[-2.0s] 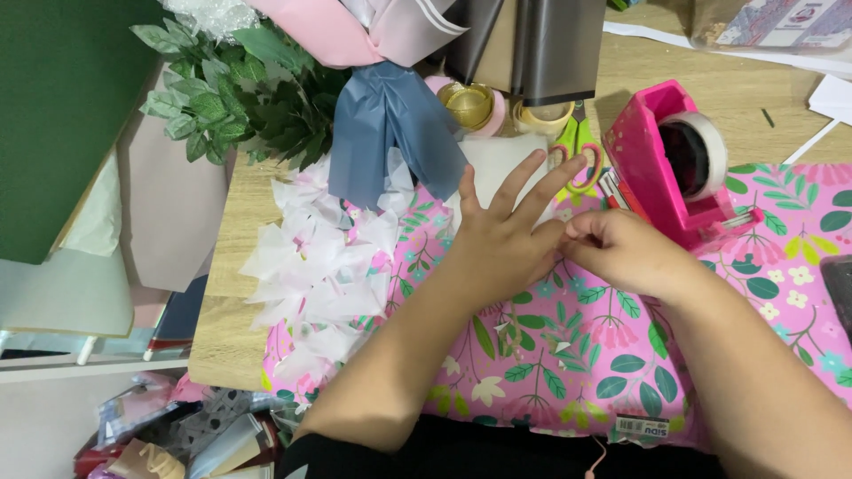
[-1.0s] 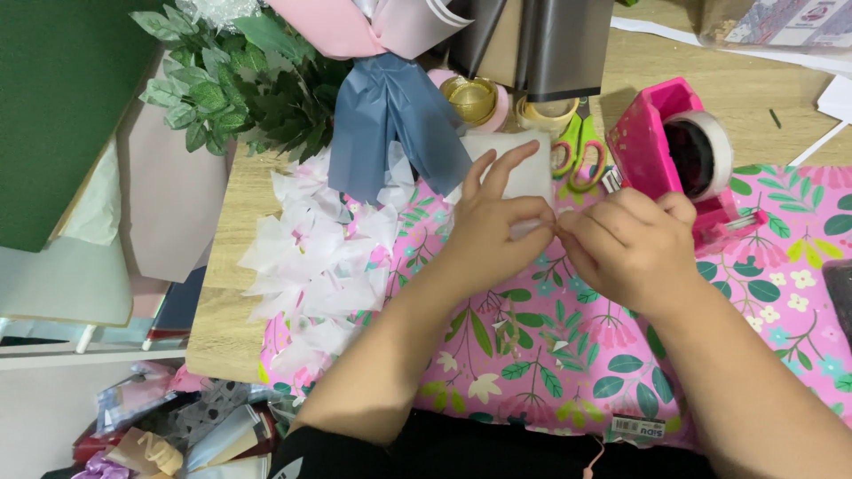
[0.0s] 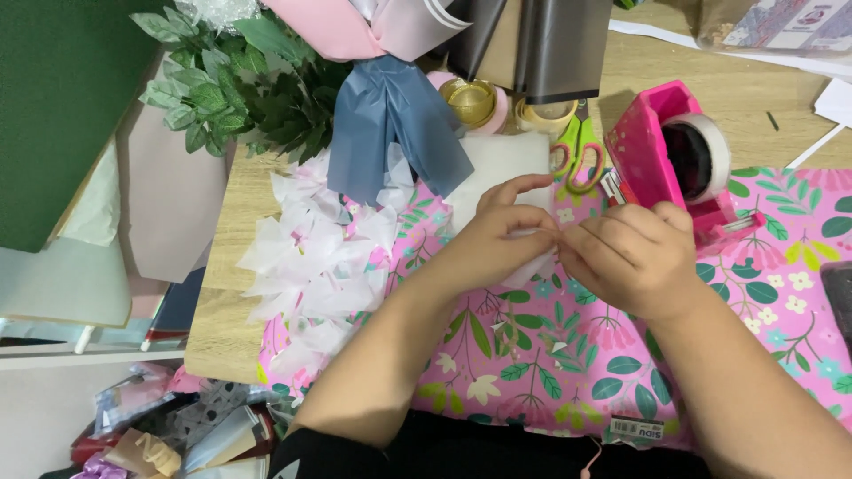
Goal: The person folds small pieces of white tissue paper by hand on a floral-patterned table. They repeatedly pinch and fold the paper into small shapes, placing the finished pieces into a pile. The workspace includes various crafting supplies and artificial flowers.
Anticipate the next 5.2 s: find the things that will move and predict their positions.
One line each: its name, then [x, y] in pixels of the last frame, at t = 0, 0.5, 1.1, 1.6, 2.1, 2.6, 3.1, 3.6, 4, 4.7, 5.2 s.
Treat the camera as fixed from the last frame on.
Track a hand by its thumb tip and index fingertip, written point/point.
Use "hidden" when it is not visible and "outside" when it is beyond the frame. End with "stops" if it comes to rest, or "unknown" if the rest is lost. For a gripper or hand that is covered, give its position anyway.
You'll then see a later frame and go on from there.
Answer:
small folded white tissue paper piece: [531, 267] [531, 242] [529, 241] [527, 240] hidden hidden hidden hidden hidden hidden [551, 212]
left hand: [551, 233]/[561, 247] [552, 244]/[558, 239] [550, 221]/[538, 237] [550, 243]/[549, 256] [543, 244]/[538, 241] [528, 219]/[522, 245] [540, 252]/[549, 253] [558, 211]/[531, 238] [531, 207]/[529, 237] [547, 234]/[522, 239] [575, 252]/[542, 178]
right hand: [560, 226]/[571, 233] [565, 226]/[570, 231] [568, 222]/[559, 233] [553, 233]/[558, 228] [560, 238]/[567, 243] [558, 231]/[556, 251] [549, 237]/[559, 235] [564, 230]/[569, 238] [563, 220]/[553, 229] [550, 228]/[554, 230] [584, 209]/[584, 198]

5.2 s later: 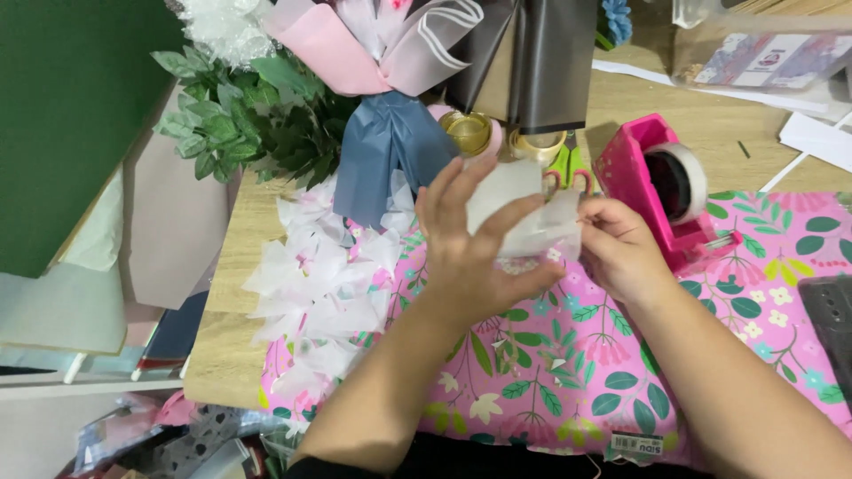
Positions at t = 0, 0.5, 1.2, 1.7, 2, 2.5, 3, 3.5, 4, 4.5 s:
small folded white tissue paper piece: [546, 230] [598, 232] [622, 253] [583, 255] [577, 250] [598, 252] [574, 261] [588, 265] [560, 247] [559, 247]
left hand: [569, 266]/[537, 198] [573, 250]/[569, 235] [578, 278]/[571, 243] [565, 260]/[558, 247] [538, 248]/[544, 237] [564, 248]/[573, 234] [573, 259]/[570, 240] [572, 257]/[571, 242] [567, 250]/[567, 239] [560, 248]/[562, 234]
right hand: [575, 229]/[575, 218] [585, 221]/[584, 238] [604, 243]/[583, 245] [576, 237]/[577, 230] [574, 253]/[577, 244] [579, 253]/[582, 234] [574, 264]/[585, 246] [567, 246]/[574, 238] [565, 245]/[567, 238] [839, 247]/[781, 217]

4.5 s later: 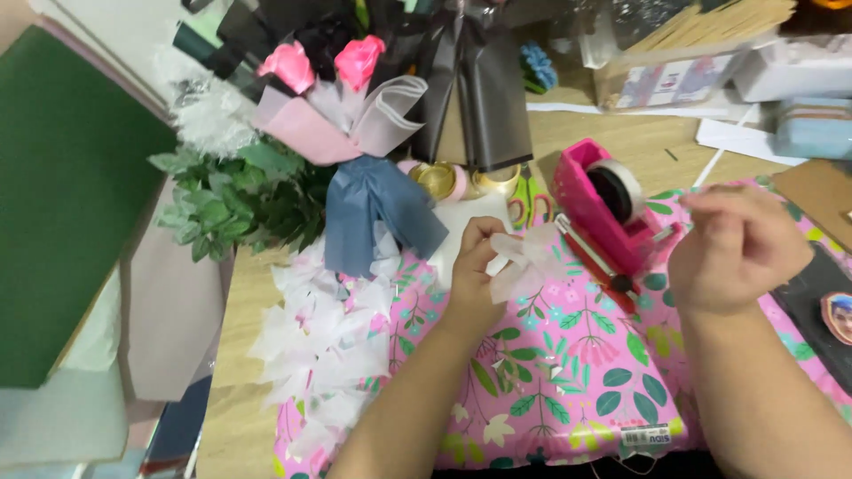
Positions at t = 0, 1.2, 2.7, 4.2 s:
small folded white tissue paper piece: [524, 261] [545, 262] [563, 276] [549, 264]
pink tape dispenser with tape roll: [607, 206] [607, 206] [597, 200] [580, 216]
left hand: [526, 261]/[525, 249] [557, 273]/[558, 275] [565, 290]/[574, 278] [561, 283]/[573, 261]
right hand: [724, 214]/[685, 201] [680, 221]/[671, 237] [669, 208]/[652, 229] [672, 233]/[678, 247]

